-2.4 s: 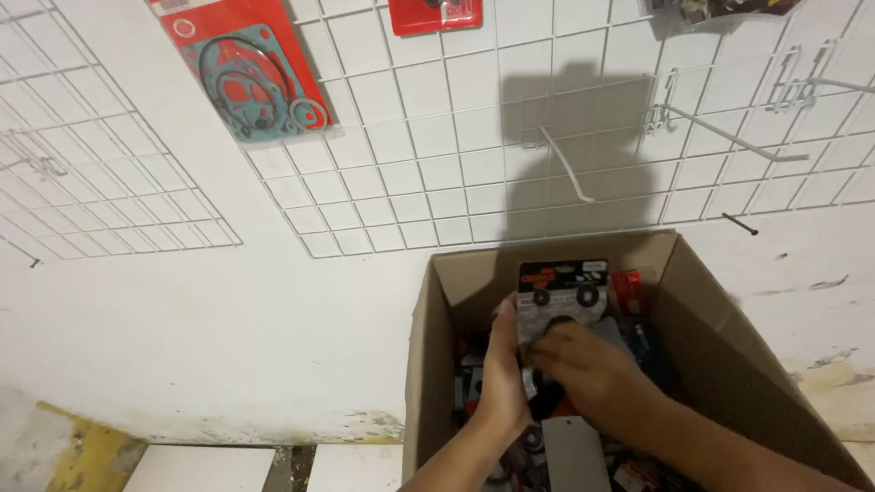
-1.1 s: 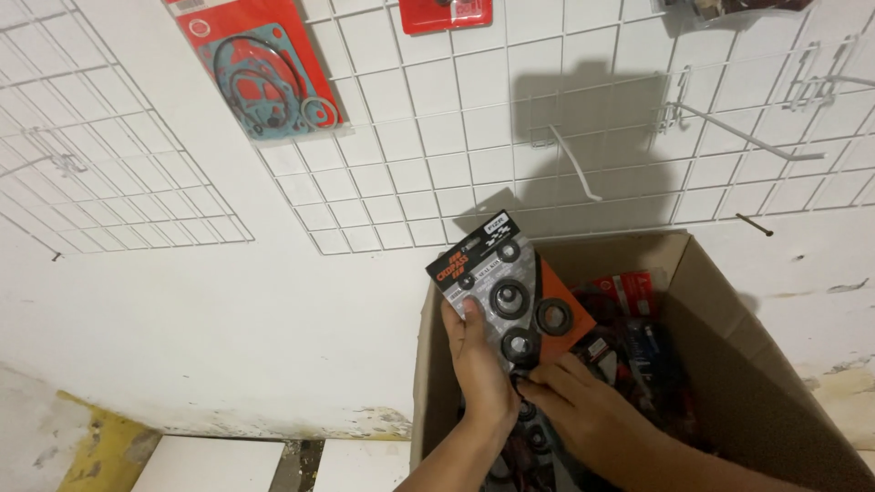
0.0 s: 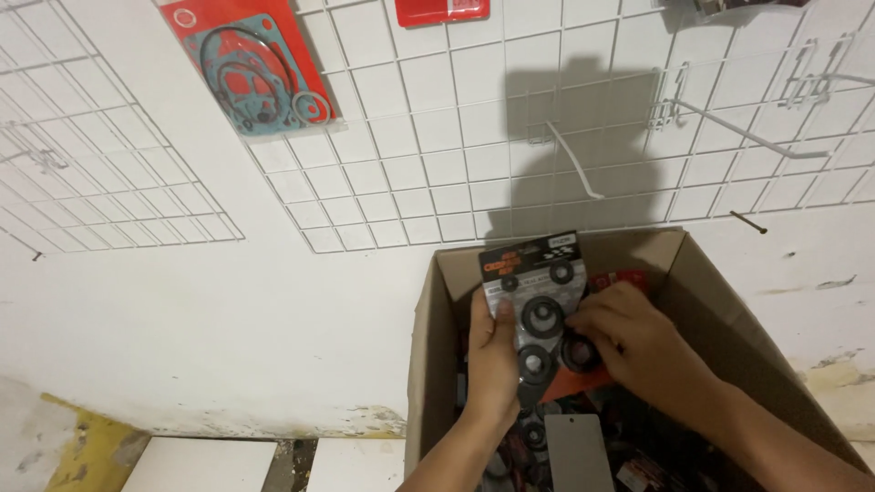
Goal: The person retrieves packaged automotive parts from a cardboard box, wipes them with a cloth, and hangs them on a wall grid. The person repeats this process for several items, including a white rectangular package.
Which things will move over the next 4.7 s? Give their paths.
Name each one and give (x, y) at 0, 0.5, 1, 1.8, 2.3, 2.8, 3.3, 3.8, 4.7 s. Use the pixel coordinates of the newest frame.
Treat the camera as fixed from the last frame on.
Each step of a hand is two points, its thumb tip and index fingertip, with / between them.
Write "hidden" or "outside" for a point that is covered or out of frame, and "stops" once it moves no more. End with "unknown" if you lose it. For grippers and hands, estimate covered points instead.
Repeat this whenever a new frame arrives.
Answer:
oil seal pack with small top rings: (544, 323) (554, 329) (578, 349) (582, 353) (580, 351) (562, 334) (555, 327) (556, 329) (545, 322)
dark gray and yellow cloth: (632, 399) (645, 397) (649, 390) (642, 385) (645, 388) (638, 391) (626, 396) (618, 395) (597, 406)
left hand: (504, 304)/(510, 274) (515, 307)/(524, 279) (538, 323)/(548, 292) (549, 329)/(553, 300) (545, 325)/(540, 289) (519, 311)/(525, 277) (516, 309)/(519, 271) (519, 310)/(524, 277) (507, 302)/(516, 273)
right hand: (595, 339)/(574, 324) (614, 304)/(599, 293) (619, 289)/(605, 275) (597, 293)/(591, 275) (609, 288)/(604, 271) (607, 318)/(588, 300) (610, 299)/(599, 284) (599, 302)/(586, 278) (573, 370)/(548, 362)

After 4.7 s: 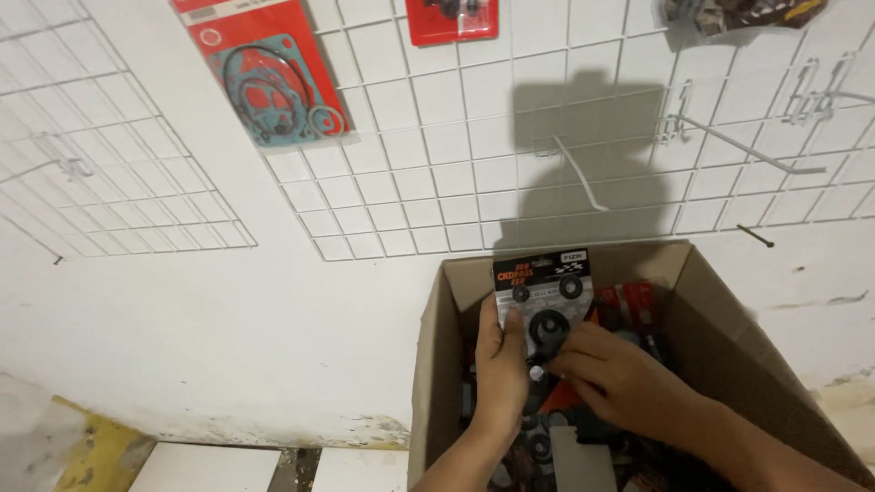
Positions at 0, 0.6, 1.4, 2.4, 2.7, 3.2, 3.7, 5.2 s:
oil seal pack with small top rings: (550, 332) (564, 338) outside hidden hidden outside outside outside
dark gray and yellow cloth: (602, 417) hidden hidden hidden hidden hidden hidden (564, 356)
left hand: (512, 313)/(521, 284) (516, 329)/(527, 299) outside unknown
right hand: (577, 381)/(552, 372) (613, 335)/(609, 284) outside unknown

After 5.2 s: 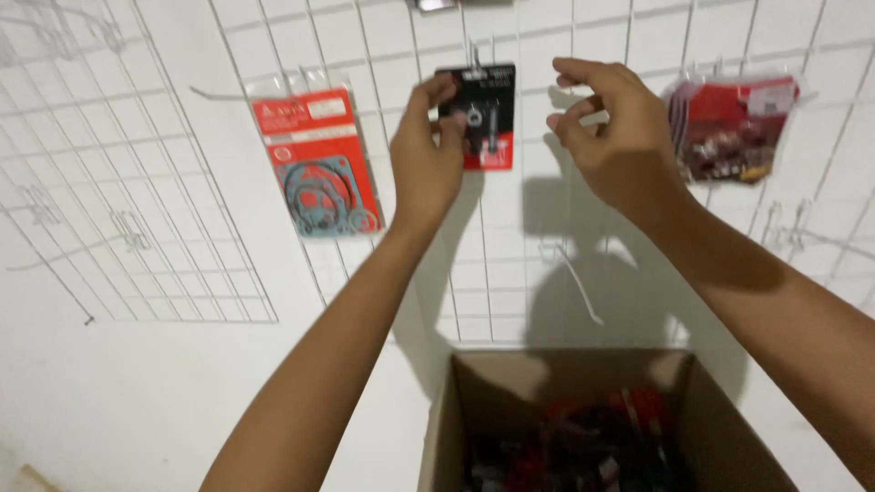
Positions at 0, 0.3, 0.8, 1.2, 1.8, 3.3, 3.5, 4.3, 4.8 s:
dark gray and yellow cloth: (602, 478) (602, 478) outside outside outside outside (662, 488) (661, 485) (643, 479)
oil seal pack with large top rings: hidden outside outside outside (546, 435) (573, 447) (569, 449) (599, 486) outside
left hand: (455, 123)/(449, 77) (516, 314)/(511, 278) (554, 491)/outside outside (554, 430)/(556, 418) (512, 397)/(569, 411) (516, 400)/(571, 412) (538, 408)/(594, 439) (527, 420)/(583, 444)
right hand: (559, 120)/(561, 65) (591, 273)/(594, 235) outside outside (629, 459)/(648, 432) (618, 471)/(610, 410) (642, 427)/(645, 387) (615, 437)/(603, 404) (613, 445)/(600, 408)

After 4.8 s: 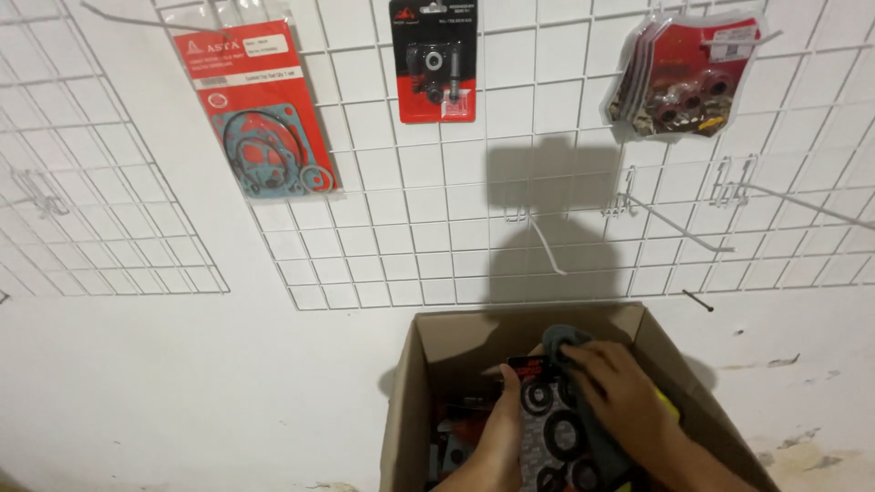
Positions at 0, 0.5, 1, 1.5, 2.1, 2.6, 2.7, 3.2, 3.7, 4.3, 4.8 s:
dark gray and yellow cloth: (608, 410) (588, 434) (609, 437) (593, 430) (601, 462) (604, 413) (599, 422) (599, 426) (615, 422) (611, 428) (619, 438)
oil seal pack with large top rings: (562, 435) (557, 433) (561, 403) (560, 404) (544, 394) (565, 409) (571, 416) (565, 417) (575, 425) (569, 422) (567, 424)
left hand: (498, 365)/(551, 383) (502, 343)/(548, 336) (506, 331)/(555, 324) (498, 338)/(554, 338) (474, 336)/(517, 315) (499, 343)/(563, 351) (517, 345)/(567, 344) (514, 348)/(559, 335) (525, 354)/(570, 363) (514, 349)/(553, 353) (512, 347)/(550, 339)
right hand: (579, 381)/(568, 348) (569, 406)/(547, 379) (565, 479)/(536, 449) (578, 413)/(556, 386) (571, 457)/(548, 431) (610, 374)/(590, 351) (596, 382)/(572, 363) (569, 414)/(545, 390) (596, 390)/(576, 361) (600, 401)/(576, 372) (589, 418)/(568, 387)

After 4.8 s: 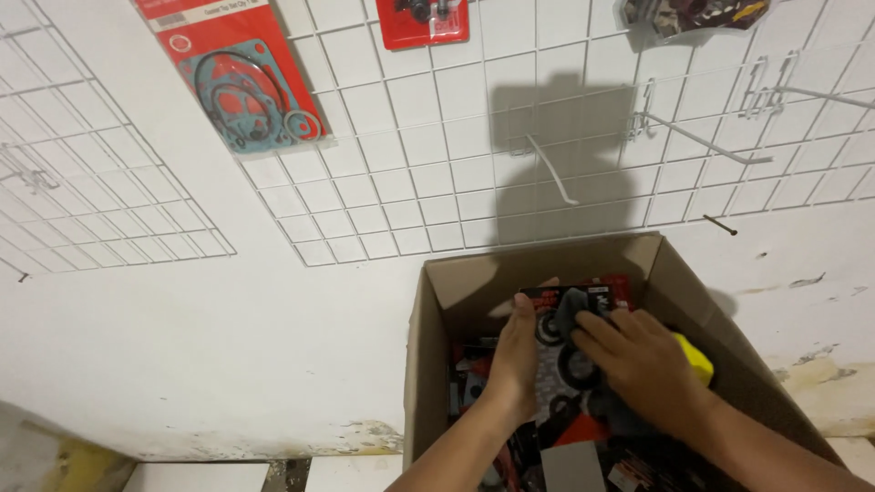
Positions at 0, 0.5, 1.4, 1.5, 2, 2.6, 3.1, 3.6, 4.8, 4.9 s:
dark gray and yellow cloth: (629, 376) (637, 355) (603, 411) (608, 405) (634, 363) (631, 418) (630, 409) (622, 410) (609, 360) (603, 376)
oil seal pack with large top rings: (576, 365) (586, 367) (578, 373) (575, 373) (580, 365) (551, 333) (544, 332) (533, 324) (551, 291) (549, 290)
left hand: (518, 291)/(558, 281) (529, 295)/(560, 295) (533, 302)/(560, 307) (531, 302)/(546, 309) (518, 298)/(539, 305) (479, 289)/(507, 270) (476, 289)/(498, 276) (456, 292)/(496, 279) (510, 302)/(574, 299) (499, 302)/(570, 301)
right hand: (599, 357)/(577, 328) (605, 340)/(587, 321) (578, 366)/(563, 324) (591, 345)/(571, 312) (624, 300)/(615, 272) (600, 347)/(590, 328) (597, 359)/(585, 345) (599, 348)/(584, 333) (582, 377)/(545, 330) (570, 397)/(540, 366)

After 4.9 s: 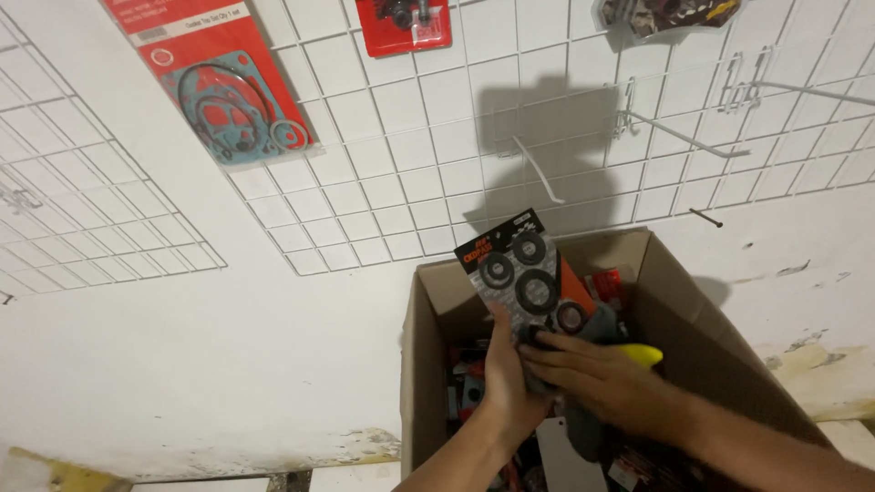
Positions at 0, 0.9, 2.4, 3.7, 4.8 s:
dark gray and yellow cloth: (591, 372) (588, 402) (597, 385) (616, 384) (616, 363)
oil seal pack with large top rings: (533, 290) (524, 287) (553, 308) (589, 330) (571, 327)
left hand: (485, 304)/(554, 299) (482, 303)/(528, 302) (522, 313)/(534, 306) (575, 349)/(556, 289) (558, 334)/(540, 283)
right hand: (560, 394)/(528, 365) (575, 370)/(552, 344) (586, 332)/(566, 310) (566, 371)/(542, 341) (606, 286)/(578, 273)

